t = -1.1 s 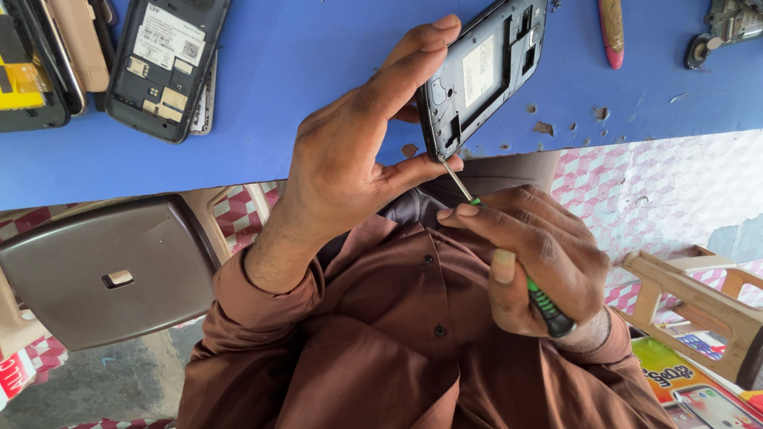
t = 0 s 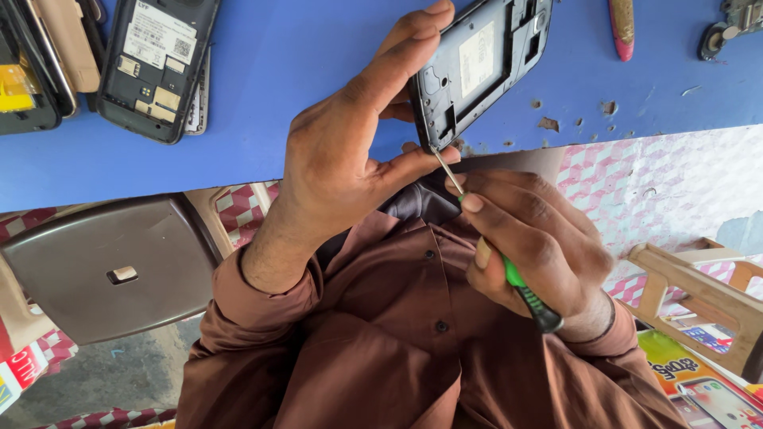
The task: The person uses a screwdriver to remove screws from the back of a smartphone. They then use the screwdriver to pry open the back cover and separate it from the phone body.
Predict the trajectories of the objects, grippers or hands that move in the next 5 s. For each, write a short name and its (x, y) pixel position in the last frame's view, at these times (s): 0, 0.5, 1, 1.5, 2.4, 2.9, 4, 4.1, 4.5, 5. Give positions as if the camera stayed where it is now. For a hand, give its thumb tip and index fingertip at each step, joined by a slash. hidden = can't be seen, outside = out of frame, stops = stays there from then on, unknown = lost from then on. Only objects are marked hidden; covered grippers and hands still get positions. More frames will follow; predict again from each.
black smartphone with exposed back: (482, 62) (487, 75) (482, 80) (486, 73) (492, 67) (493, 71) (498, 66) (502, 65) (501, 70) (498, 55)
green and black screwdriver: (498, 250) (539, 164) (545, 193) (521, 244) (526, 203) (529, 190) (527, 211) (496, 221) (463, 237) (475, 221)
left hand: (456, 152)/(429, 43) (456, 161)/(428, 55) (457, 166)/(434, 48) (460, 168)/(436, 51) (464, 164)/(441, 58) (467, 166)/(442, 60) (473, 158)/(435, 50) (474, 156)/(436, 54) (464, 158)/(441, 56) (447, 148)/(419, 17)
right hand: (499, 220)/(489, 203) (566, 150)/(517, 165) (574, 189)/(530, 179) (504, 224)/(494, 190) (520, 193)/(508, 168) (540, 189)/(508, 158) (523, 171)/(505, 154) (491, 181)/(486, 152) (443, 201)/(455, 162) (447, 218)/(452, 187)

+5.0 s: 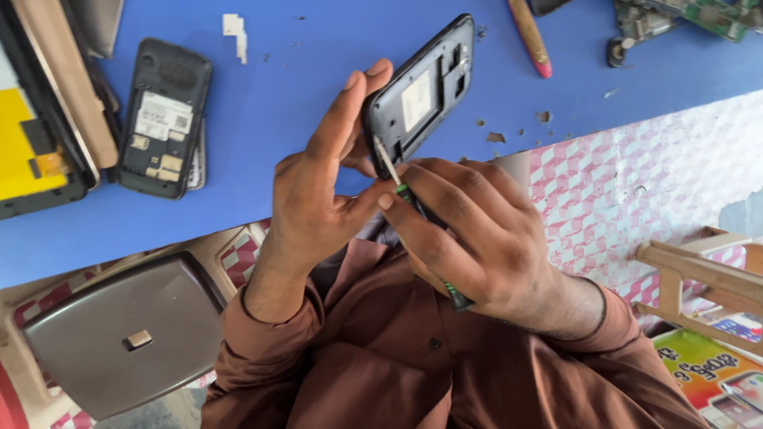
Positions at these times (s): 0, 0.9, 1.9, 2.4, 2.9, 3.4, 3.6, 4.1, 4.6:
black smartphone with exposed back: (420, 95) (446, 84) (448, 74) (430, 77) (378, 94) (371, 92) (373, 92) (374, 88) (383, 85)
green and black screwdriver: (423, 224) (471, 239) (566, 144) (510, 132) (504, 158) (482, 213) (462, 222) (432, 227) (460, 223)
left hand: (400, 171)/(348, 80) (420, 162)/(427, 143) (425, 160)/(411, 102) (408, 146)/(366, 71) (367, 106)/(388, 59) (329, 87)/(378, 53) (331, 86)/(387, 64) (324, 80)/(389, 55) (340, 82)/(393, 49)
right hand: (405, 226)/(395, 198) (468, 242)/(460, 192) (518, 146)/(526, 120) (434, 155)/(462, 126) (426, 143)/(440, 145) (516, 255)/(459, 176) (448, 215)/(437, 188) (407, 199)/(413, 195) (421, 223)/(443, 200)

